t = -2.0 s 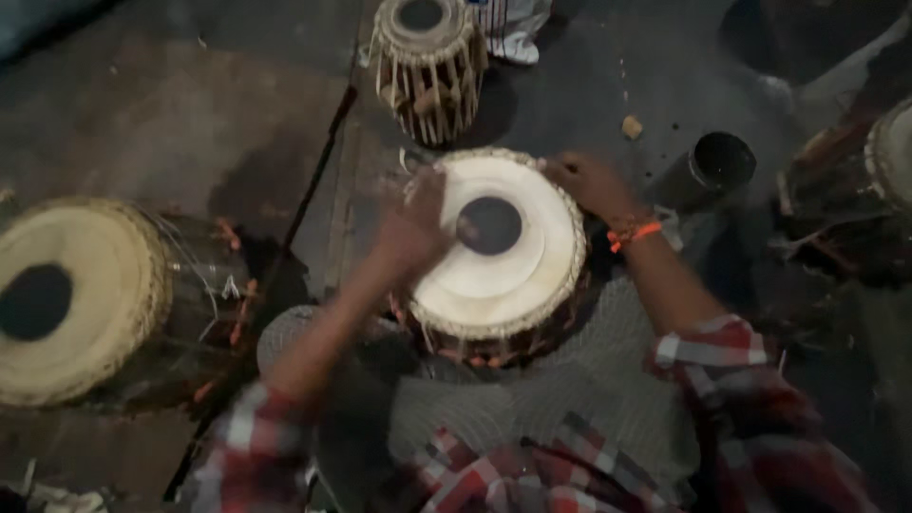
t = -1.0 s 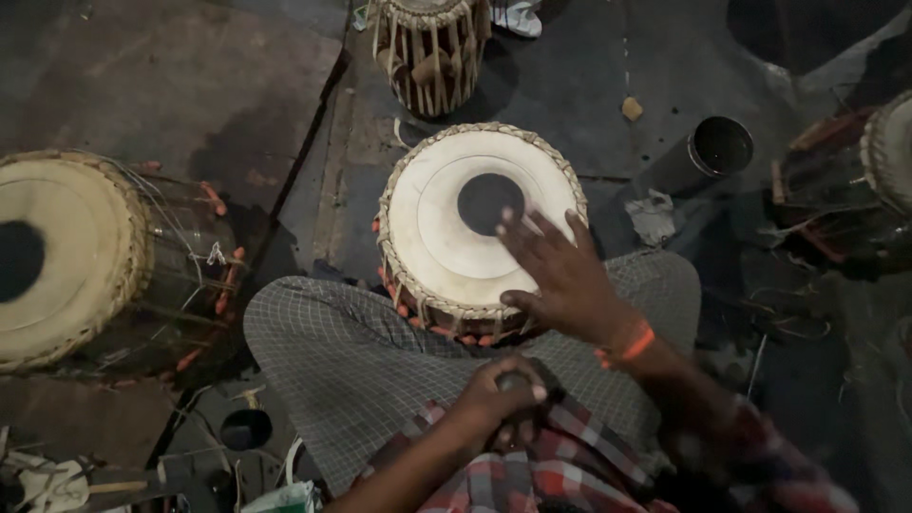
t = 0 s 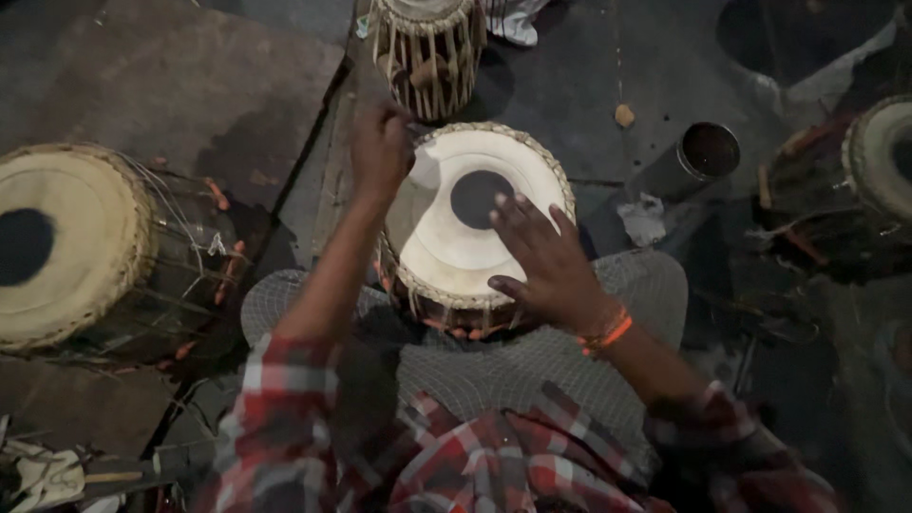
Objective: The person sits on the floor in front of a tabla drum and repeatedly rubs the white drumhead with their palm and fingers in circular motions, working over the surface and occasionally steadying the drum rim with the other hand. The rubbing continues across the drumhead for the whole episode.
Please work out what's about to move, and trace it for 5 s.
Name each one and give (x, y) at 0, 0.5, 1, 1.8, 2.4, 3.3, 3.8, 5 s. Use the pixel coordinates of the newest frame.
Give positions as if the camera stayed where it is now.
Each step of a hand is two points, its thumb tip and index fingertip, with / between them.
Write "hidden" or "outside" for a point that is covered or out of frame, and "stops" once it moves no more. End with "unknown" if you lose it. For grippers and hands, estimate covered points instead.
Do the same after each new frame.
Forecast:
large tabla with white drumhead: (477, 231) (476, 229) (471, 231) (461, 213) (469, 242) (476, 234) (485, 249) (488, 251)
left hand: (398, 120)/(405, 116) (430, 142)/(428, 123) (508, 193)/(506, 177) (474, 143)/(463, 127) (514, 184)/(500, 179) (515, 180)/(505, 161) (434, 172)/(432, 159) (450, 158)/(453, 155)
right hand: (494, 283)/(502, 209) (498, 290)/(504, 216) (555, 213)/(555, 179) (548, 183)/(542, 158) (559, 213)/(556, 188) (544, 222)/(547, 186) (479, 229)/(490, 215) (467, 254)/(482, 238)

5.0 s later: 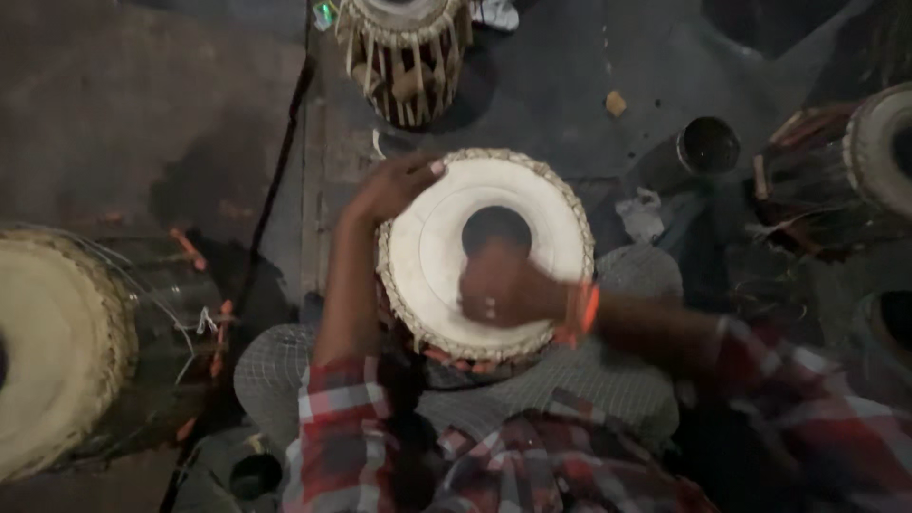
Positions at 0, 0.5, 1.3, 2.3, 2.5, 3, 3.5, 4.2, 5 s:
left hand: (438, 169)/(438, 162) (413, 206)/(396, 185) (414, 177)/(414, 165) (414, 177)/(417, 166) (413, 176)/(418, 165) (411, 173)/(419, 163) (410, 172)/(418, 164) (430, 155)/(439, 152) (425, 157)/(427, 154)
right hand: (471, 281)/(485, 263) (481, 242)/(499, 228) (480, 255)/(495, 239) (452, 229)/(466, 220) (441, 274)/(448, 262) (436, 253)/(435, 237) (440, 229)/(443, 217) (456, 244)/(477, 232) (485, 243)/(510, 234)

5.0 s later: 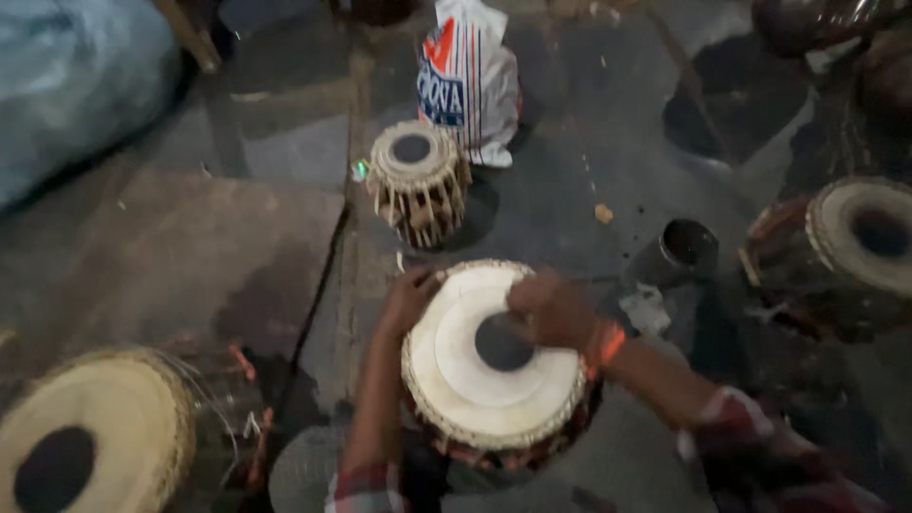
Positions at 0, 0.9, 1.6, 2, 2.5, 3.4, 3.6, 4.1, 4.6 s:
left hand: (443, 277)/(445, 274) (443, 275)/(447, 269) (444, 275)/(447, 269) (442, 277)/(443, 276) (440, 276)/(436, 274) (424, 286)/(419, 292) (417, 291)/(413, 297) (404, 307)/(404, 315) (403, 308)/(401, 320)
right hand: (496, 349)/(518, 339) (483, 372)/(503, 355) (479, 345)/(502, 337) (480, 342)/(500, 333) (480, 340)/(494, 331) (473, 359)/(500, 346) (469, 359)/(493, 346) (465, 335)/(493, 326) (469, 362)/(481, 349)

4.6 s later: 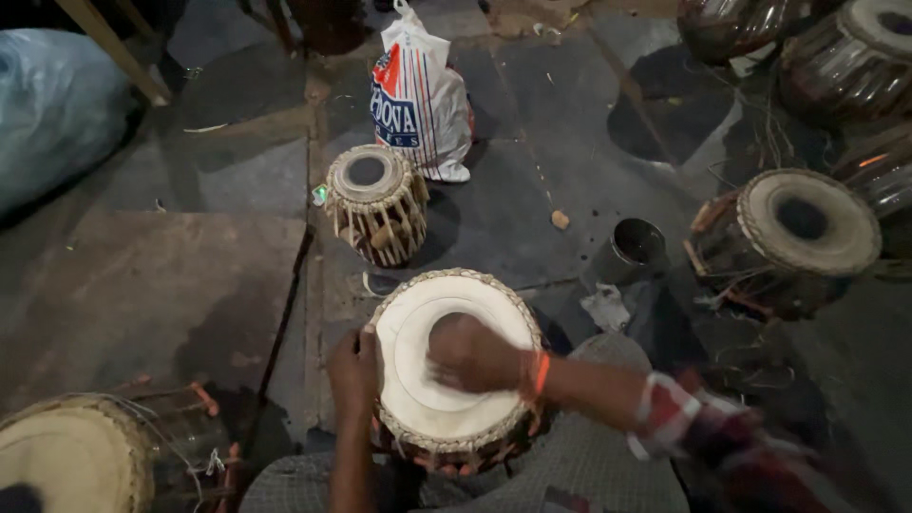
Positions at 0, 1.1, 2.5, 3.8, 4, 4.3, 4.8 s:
left hand: (367, 330)/(367, 341) (373, 339)/(364, 325) (384, 313)/(388, 303) (379, 322)/(380, 315) (377, 324)/(375, 324) (391, 312)/(398, 299) (388, 317)/(391, 308)
right hand: (435, 377)/(445, 363) (427, 346)/(442, 340) (424, 388)/(438, 372) (420, 390)/(431, 379) (419, 331)/(432, 321) (424, 376)/(439, 364) (420, 353)/(437, 339)

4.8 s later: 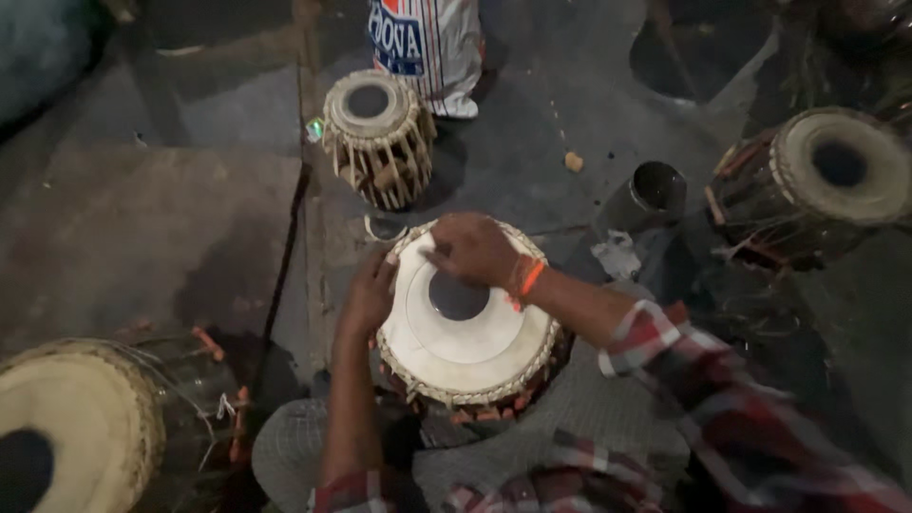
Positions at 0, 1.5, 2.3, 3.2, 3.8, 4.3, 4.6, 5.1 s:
left hand: (392, 260)/(394, 250) (382, 261)/(386, 256) (381, 262)/(384, 253) (377, 268)/(380, 259) (380, 265)/(380, 250) (376, 268)/(378, 260) stops
right hand: (427, 296)/(445, 283) (418, 348)/(430, 326) (413, 334)/(427, 316) (408, 281)/(416, 271) (403, 285)/(413, 271) (380, 300)/(387, 288) (388, 301)/(396, 286) (423, 283)/(443, 274)

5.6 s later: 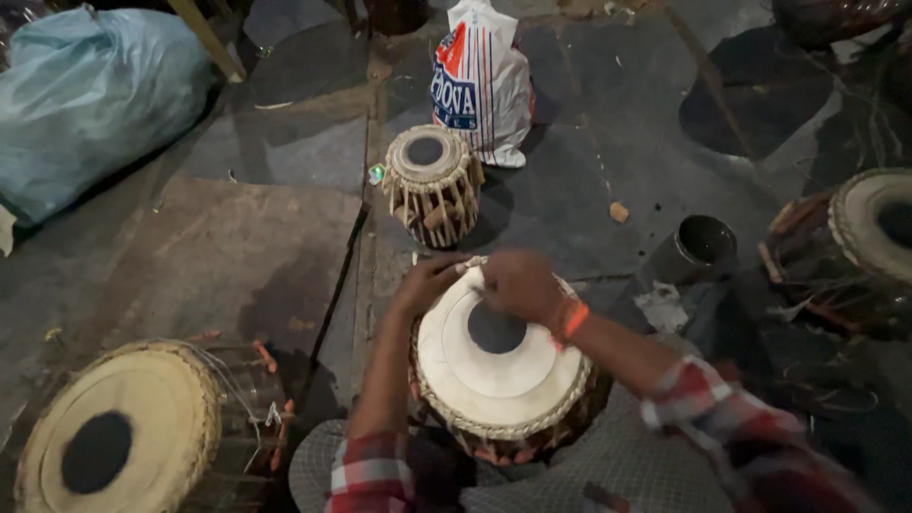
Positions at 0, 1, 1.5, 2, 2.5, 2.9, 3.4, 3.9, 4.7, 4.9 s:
left hand: (462, 267)/(464, 259) (501, 259)/(493, 262) (461, 285)/(448, 289) (412, 211)/(393, 190) (453, 192)/(416, 146) (455, 200)/(418, 154) (467, 190)/(432, 146) (454, 199)/(430, 158) (458, 197)/(439, 144) (470, 186)/(453, 140)
right hand: (467, 320)/(482, 311) (479, 396)/(488, 383) (474, 395)/(482, 383) (491, 375)/(512, 370) (486, 405)/(505, 397) (493, 370)/(510, 362) (495, 370)/(510, 362) (489, 376)/(504, 367) (504, 383)/(519, 370) (497, 386)/(511, 377)

